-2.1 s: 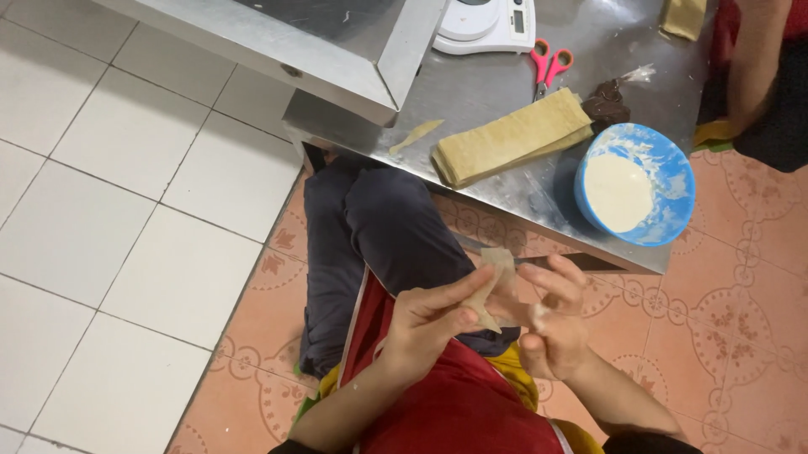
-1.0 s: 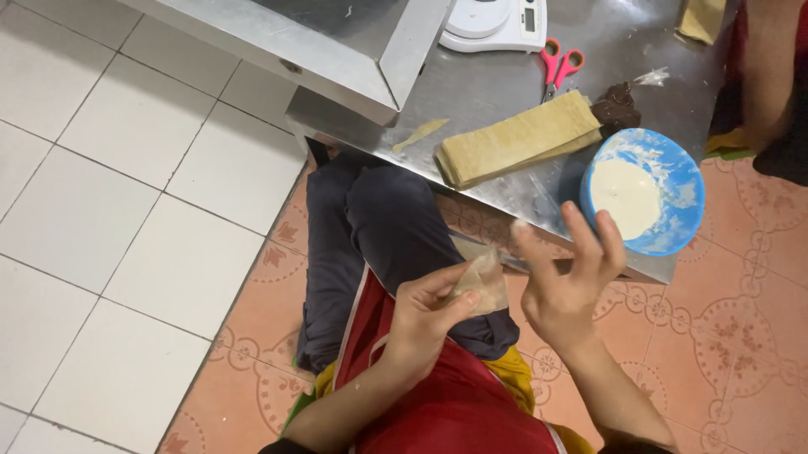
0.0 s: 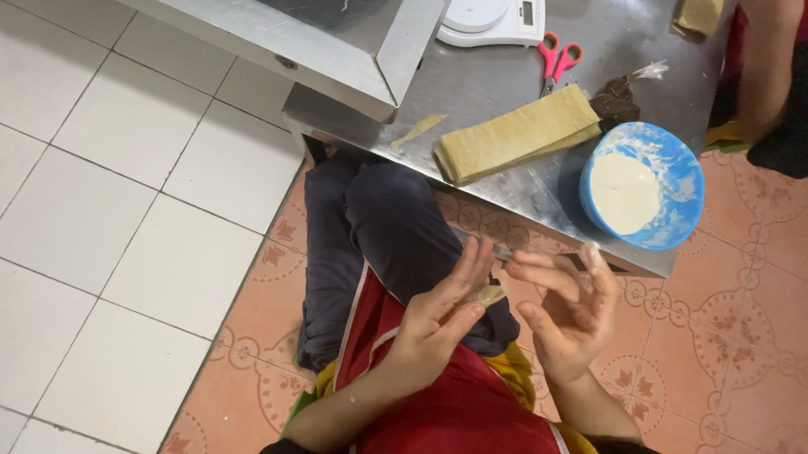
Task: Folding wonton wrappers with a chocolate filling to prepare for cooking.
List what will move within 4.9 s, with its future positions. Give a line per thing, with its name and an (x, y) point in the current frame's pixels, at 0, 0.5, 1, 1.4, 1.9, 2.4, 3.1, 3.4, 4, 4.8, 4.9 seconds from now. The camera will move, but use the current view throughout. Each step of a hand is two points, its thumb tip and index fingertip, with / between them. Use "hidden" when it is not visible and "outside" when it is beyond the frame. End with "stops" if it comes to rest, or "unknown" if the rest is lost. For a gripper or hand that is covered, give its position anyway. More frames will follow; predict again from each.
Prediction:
pale wonton wrapper: (486, 296) (505, 296) (451, 268) (456, 277) (468, 280) (461, 284) (484, 287) (467, 261) (483, 279) (461, 283) (466, 290)
left hand: (480, 309)/(474, 239) (467, 298)/(472, 240) (447, 278)/(462, 301) (455, 295)/(470, 306) (459, 299)/(471, 311) (474, 309)/(484, 280) (475, 334)/(455, 260) (473, 294)/(473, 253) (490, 313)/(493, 264) (468, 296)/(430, 218) (457, 317)/(418, 217)
right hand: (521, 300)/(588, 243) (505, 302)/(569, 249) (530, 302)/(532, 298) (519, 285)/(488, 301) (523, 317)/(550, 243) (499, 322)/(561, 239) (509, 296)/(545, 246) (622, 215)/(609, 188) (516, 248)/(505, 247) (499, 301)/(523, 268) (474, 316)/(498, 290)

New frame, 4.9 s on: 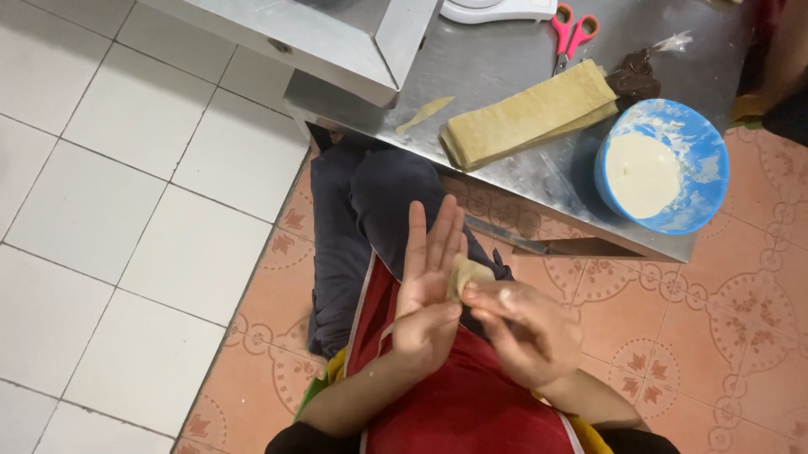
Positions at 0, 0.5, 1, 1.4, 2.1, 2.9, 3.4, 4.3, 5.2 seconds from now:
pale wonton wrapper: (468, 277) (478, 297) (469, 284) (462, 262) hidden hidden hidden hidden hidden
pale wonton wrapper: hidden hidden hidden hidden hidden hidden (529, 97) (462, 267) (506, 261)
left hand: (460, 305)/(418, 201) (466, 293)/(444, 209) (482, 283)/(491, 267) (450, 246)/(472, 240) (426, 217)/(439, 194) (418, 215)/(432, 193) (421, 213)/(435, 194) (476, 304)/(498, 244) (467, 281)/(476, 244)
right hand: (478, 303)/(502, 277) (505, 306)/(528, 288) (513, 280)/(555, 240) (499, 273)/(515, 265) outside (476, 124)/(476, 88) (479, 124)/(476, 89) (522, 235)/(538, 182) (492, 293)/(500, 194)

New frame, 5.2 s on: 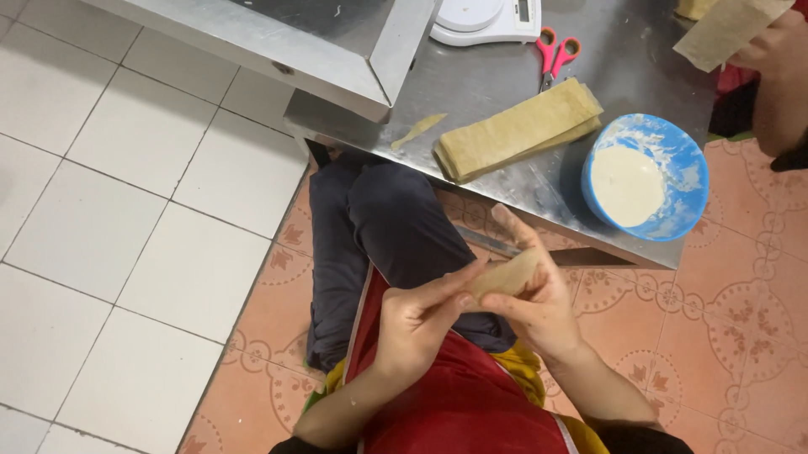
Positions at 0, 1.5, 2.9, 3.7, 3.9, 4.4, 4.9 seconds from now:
pale wonton wrapper: (502, 277) (489, 311) (442, 248) (412, 269) (427, 278) (356, 240) (434, 248)
piping bag of chocolate filling: hidden hidden (660, 38) (509, 312) (509, 294) (526, 268) (563, 269)
left hand: (466, 297)/(474, 262) (475, 317)/(495, 284) (420, 267)/(428, 232) (461, 299)/(404, 299) (448, 297)/(405, 291) (362, 279)/(328, 247) (419, 276)/(409, 236)
right hand: (490, 308)/(496, 214) (516, 278)/(538, 228) (672, 26)/(680, 2) (466, 337)/(466, 296) (457, 307)/(474, 254) (500, 281)/(498, 255) (525, 252)/(529, 232)

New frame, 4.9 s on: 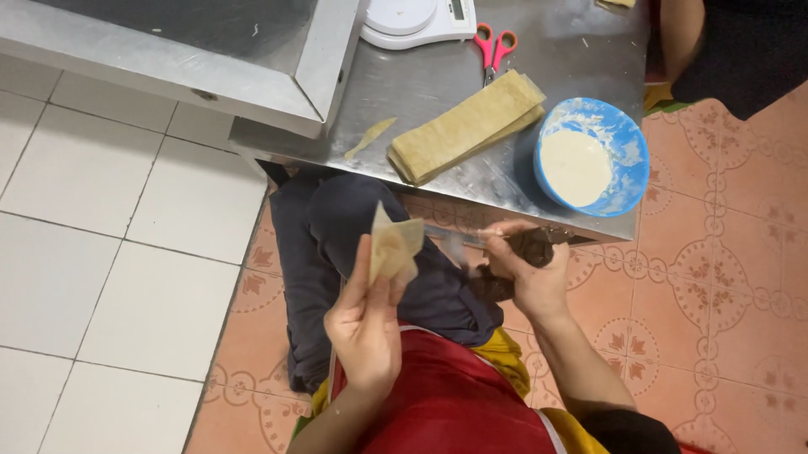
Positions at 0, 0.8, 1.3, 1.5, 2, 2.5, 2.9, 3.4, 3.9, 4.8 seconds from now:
pale wonton wrapper: (393, 250) (468, 280) (461, 289) (458, 289) (455, 296) (463, 308) (460, 302) (463, 314) (468, 296) (462, 270)
piping bag of chocolate filling: (520, 256) (556, 229) (547, 230) (545, 238) (559, 242) (598, 79) (547, 62) stops
left hand: (380, 279)/(366, 241) (448, 301)/(458, 258) (439, 306)/(457, 266) (441, 313)/(455, 270) (442, 322)/(454, 279) (434, 341)/(440, 298) (437, 332)/(426, 293) (458, 340)/(461, 294) (462, 325)/(466, 282) (460, 287)/(464, 255)
right hand: (483, 243)/(486, 223) (505, 233)/(504, 203) (489, 252)/(480, 217) (489, 258)/(479, 223) (486, 269)/(478, 225) (599, 72)/(592, 36) (546, 132)/(563, 81) (514, 345)/(506, 302) (504, 336)/(512, 299) (490, 251)/(466, 260)

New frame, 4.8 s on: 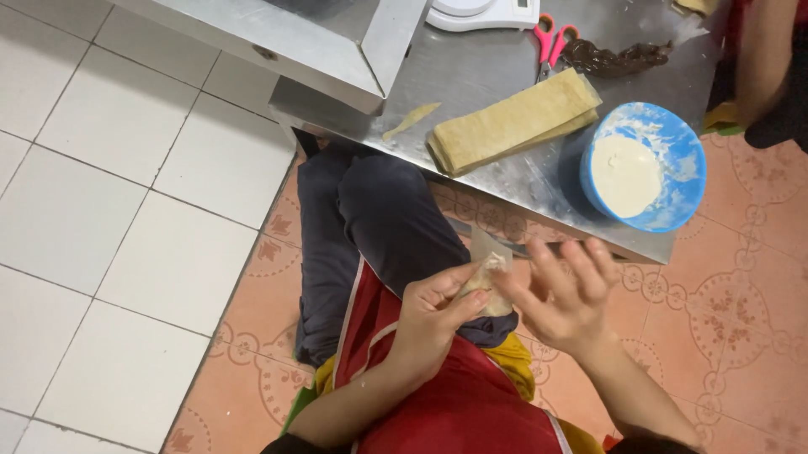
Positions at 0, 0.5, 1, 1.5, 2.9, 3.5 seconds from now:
pale wonton wrapper: (487, 277) (493, 273) (477, 300) (507, 294) (484, 296) (493, 320)
left hand: (483, 295)/(490, 263) (463, 290)/(468, 259) (470, 306)/(476, 253) (484, 317)/(496, 326) (490, 326)/(499, 292) (479, 307)/(503, 294)
right hand: (520, 262)/(495, 268) (536, 296)/(567, 233) (525, 341)/(589, 308) (520, 325)/(567, 311) (493, 311)/(521, 245) (524, 311)/(553, 246)

